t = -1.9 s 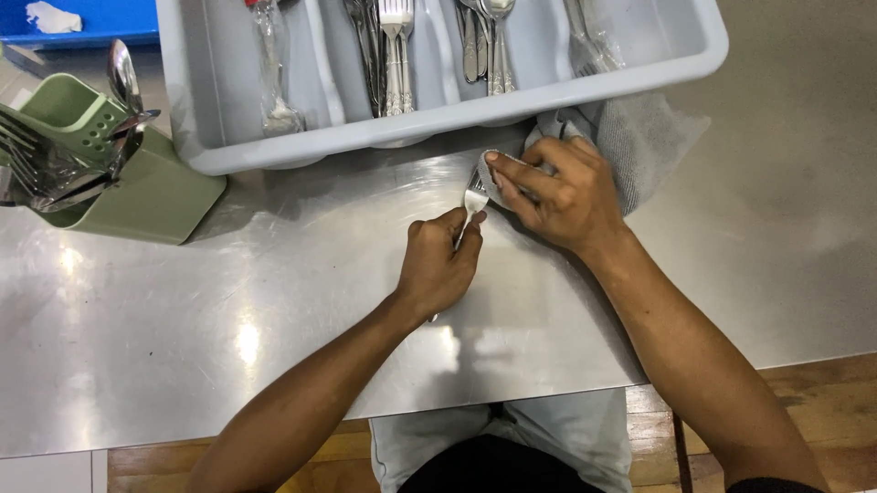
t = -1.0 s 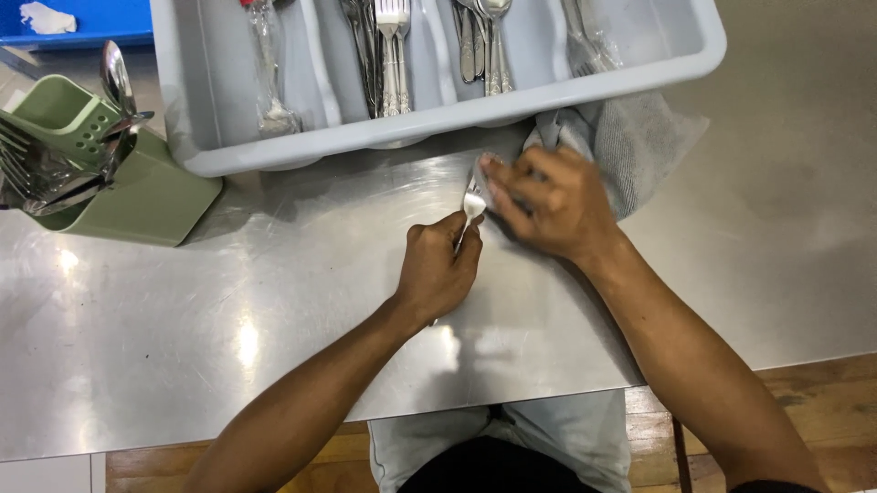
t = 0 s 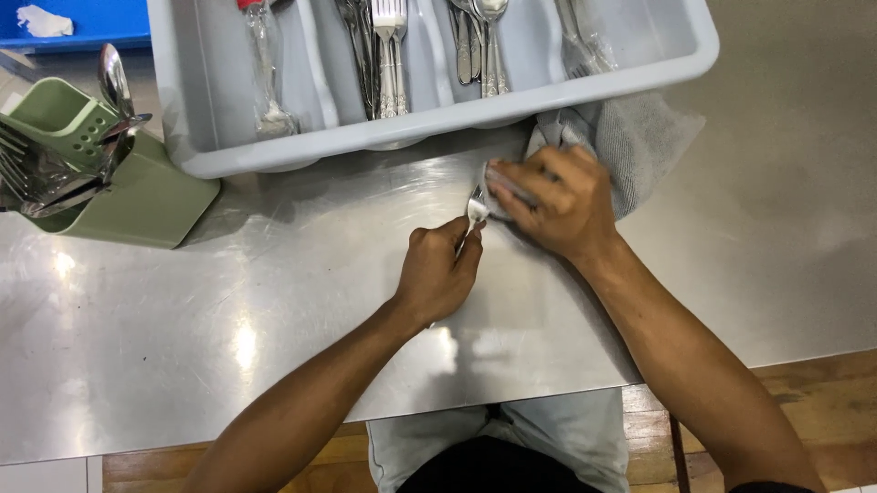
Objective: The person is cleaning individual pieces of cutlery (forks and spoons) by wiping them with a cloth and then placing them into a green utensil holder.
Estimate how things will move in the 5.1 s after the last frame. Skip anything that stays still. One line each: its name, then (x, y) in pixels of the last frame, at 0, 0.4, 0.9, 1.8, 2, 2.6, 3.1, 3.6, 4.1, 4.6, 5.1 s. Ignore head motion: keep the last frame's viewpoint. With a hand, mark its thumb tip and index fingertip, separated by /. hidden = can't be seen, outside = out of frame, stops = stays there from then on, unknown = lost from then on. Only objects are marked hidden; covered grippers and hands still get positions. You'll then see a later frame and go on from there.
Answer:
silver fork: (467, 233) (469, 228) (458, 224) (455, 225) (458, 224) (459, 225) (460, 233) (462, 227) (463, 226) (459, 225) (468, 197)
gray cloth: (612, 151) (611, 139) (605, 151) (601, 157) (602, 153) (601, 155) (596, 162) (614, 143) (604, 152) (595, 158) (596, 157)
left hand: (468, 233)/(472, 258) (472, 227)/(476, 250) (468, 235)/(474, 235) (465, 234)/(469, 243) (465, 237)/(468, 243) (461, 237)/(462, 250) (465, 238)/(461, 257) (465, 228)/(473, 249) (464, 226)/(472, 246) (463, 223)/(468, 250) (460, 217)/(468, 247)
right hand: (493, 178)/(496, 169) (534, 160)/(541, 146) (487, 196)/(481, 182) (475, 205)/(474, 194) (482, 202)/(481, 194) (477, 198)/(475, 191) (476, 218)/(464, 209) (538, 139)/(541, 130) (485, 183)/(490, 175) (474, 204)/(477, 197) (481, 209)/(481, 200)

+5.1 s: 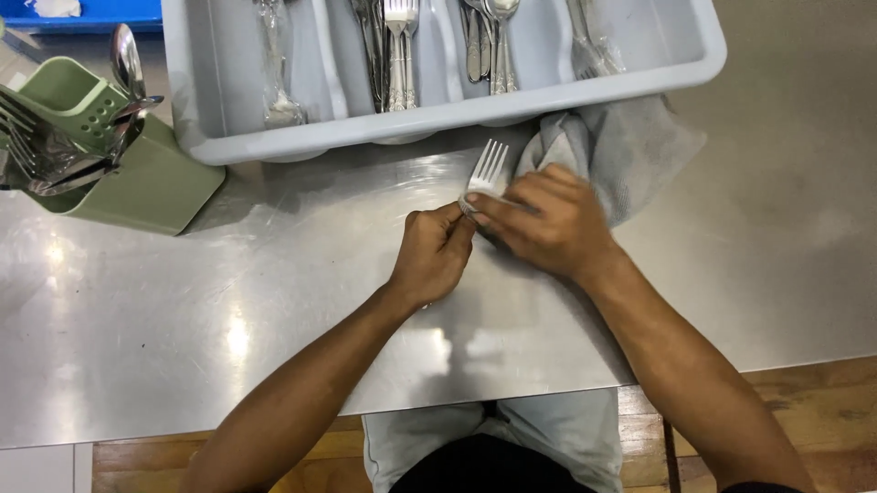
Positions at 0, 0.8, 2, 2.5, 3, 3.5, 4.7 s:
silver fork: (474, 192) (485, 211) (468, 193) (531, 212) (513, 174) (520, 182) (549, 207)
left hand: (465, 212)/(472, 242) (480, 222)/(498, 236) (463, 196)/(433, 177) (500, 243)/(504, 239) (489, 231)/(495, 245) (489, 238)/(494, 251) (506, 247)/(506, 254)
right hand: (489, 203)/(488, 195) (595, 120)/(576, 116) (529, 192)/(536, 190) (602, 118)/(591, 161) (530, 181)/(561, 173) (486, 208)/(521, 212) (675, 102)/(627, 132)

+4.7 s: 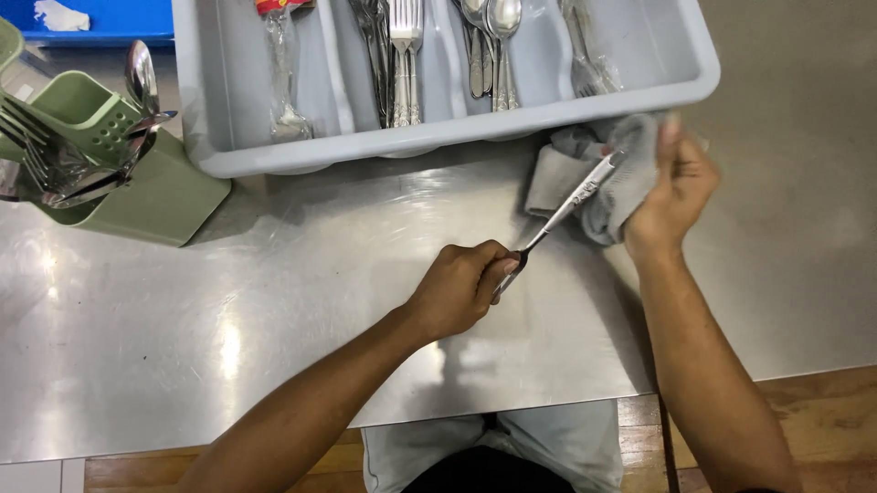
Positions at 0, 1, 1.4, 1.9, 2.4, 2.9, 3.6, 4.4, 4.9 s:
silver fork: (552, 222) (549, 213) (544, 216) (551, 220) (532, 177) (548, 197) (566, 220) (532, 189) (544, 201)
gray cloth: (607, 182) (601, 185) (599, 186) (596, 190) (591, 183) (587, 185) (599, 191) (584, 183) (580, 189)
left hand: (510, 260)/(510, 268) (497, 241)/(507, 266) (488, 226)/(504, 266) (501, 244)/(499, 267) (499, 238)/(489, 248) (507, 251)/(500, 259) (524, 266)/(518, 278) (510, 254)/(505, 263) (512, 256)/(509, 266)
right hand: (673, 123)/(627, 150) (641, 138)/(614, 179) (644, 137)/(619, 186) (689, 135)/(622, 173) (629, 137)/(604, 143) (518, 206)/(524, 216) (647, 120)/(630, 176) (545, 176)/(557, 157) (589, 137)/(595, 129)

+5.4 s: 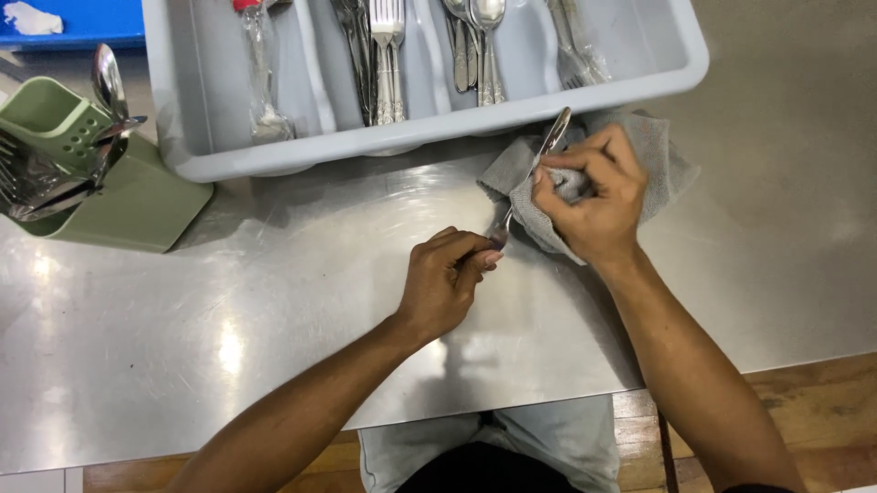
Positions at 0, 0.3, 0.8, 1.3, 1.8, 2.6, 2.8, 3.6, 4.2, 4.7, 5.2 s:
silver fork: (522, 186) (524, 194) (519, 188) (521, 182) (510, 173) (516, 173) (516, 176) (524, 185) (539, 199) (555, 208) (552, 209)
gray cloth: (575, 181) (575, 179) (575, 173) (565, 170) (578, 179) (582, 181) (578, 181) (579, 178) (568, 170) (587, 190) (613, 166)
left hand: (497, 249)/(495, 261) (499, 251)/(497, 263) (497, 247)/(495, 259) (499, 247)/(492, 261) (492, 241)/(487, 256) (493, 242)/(487, 254) (495, 245)/(489, 259) (504, 257)/(500, 263) (516, 269)/(508, 276) (522, 270)/(515, 281) (514, 270)/(508, 280)
right hand: (545, 158)/(557, 154) (555, 142)/(567, 141) (551, 140)/(557, 138) (552, 117)/(562, 119) (512, 174)/(522, 170) (506, 200)/(520, 193) (525, 170)/(536, 167) (536, 165)/(549, 157) (580, 125)/(606, 84) (611, 130)/(602, 159) (682, 106)/(646, 144)

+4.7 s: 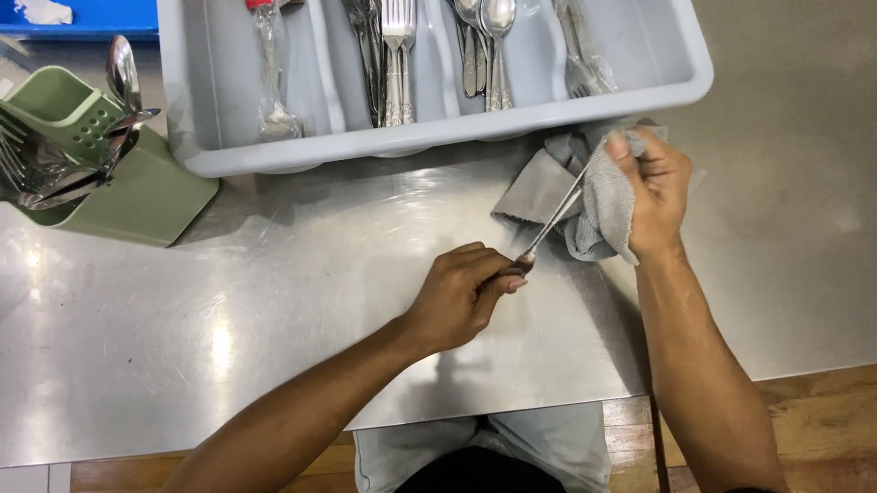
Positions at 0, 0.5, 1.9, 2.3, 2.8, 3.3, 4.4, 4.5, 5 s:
silver fork: (559, 212) (556, 213) (528, 179) (551, 210) (562, 226) (544, 234) (539, 151) (506, 183) (459, 214)
gray cloth: (591, 196) (618, 173) (553, 203) (566, 209) (585, 197) (567, 203) (561, 205) (577, 199) (577, 206)
left hand: (526, 273)/(519, 284) (518, 273)/(511, 282) (511, 252)/(508, 260) (533, 267)/(525, 280) (531, 274)/(524, 287) (528, 274)/(518, 287) (481, 226)/(481, 225) (465, 215)/(477, 214) (422, 172)/(436, 190)
right hand: (617, 137)/(606, 166) (688, 116)/(651, 152) (574, 177)/(559, 179) (580, 164)/(563, 188) (633, 131)/(602, 148) (594, 139)/(569, 149) (554, 187)/(547, 225) (530, 205)/(537, 240) (494, 237)/(510, 248)

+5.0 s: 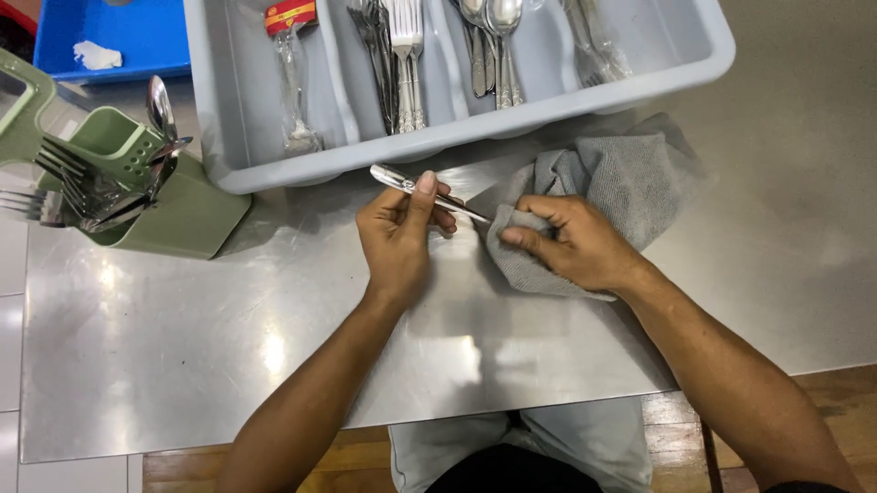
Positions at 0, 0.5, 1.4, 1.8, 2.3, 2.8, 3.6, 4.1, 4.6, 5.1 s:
silver fork: (470, 214) (496, 180) (490, 215) (509, 231) (506, 239) (513, 240) (517, 240) (528, 253) (525, 213) (498, 195)
gray cloth: (589, 199) (601, 192) (607, 197) (606, 197) (589, 194) (585, 199) (622, 179) (577, 194) (596, 188) (589, 192)
left hand: (431, 176)/(447, 191) (459, 200)/(420, 178) (474, 212)/(481, 210) (497, 245)/(506, 247) (500, 252)/(509, 250) (506, 261)/(516, 259) (510, 257)/(516, 257) (526, 266)/(528, 264) (497, 236)/(489, 227) (463, 209)/(475, 211)
right hand: (506, 234)/(523, 244) (537, 207)/(541, 217) (607, 161)/(597, 182) (642, 118)/(600, 167) (513, 218)/(518, 159) (530, 203)/(555, 195) (584, 170)/(600, 149) (561, 191)/(565, 197) (591, 155)/(592, 175) (549, 190)/(556, 191)

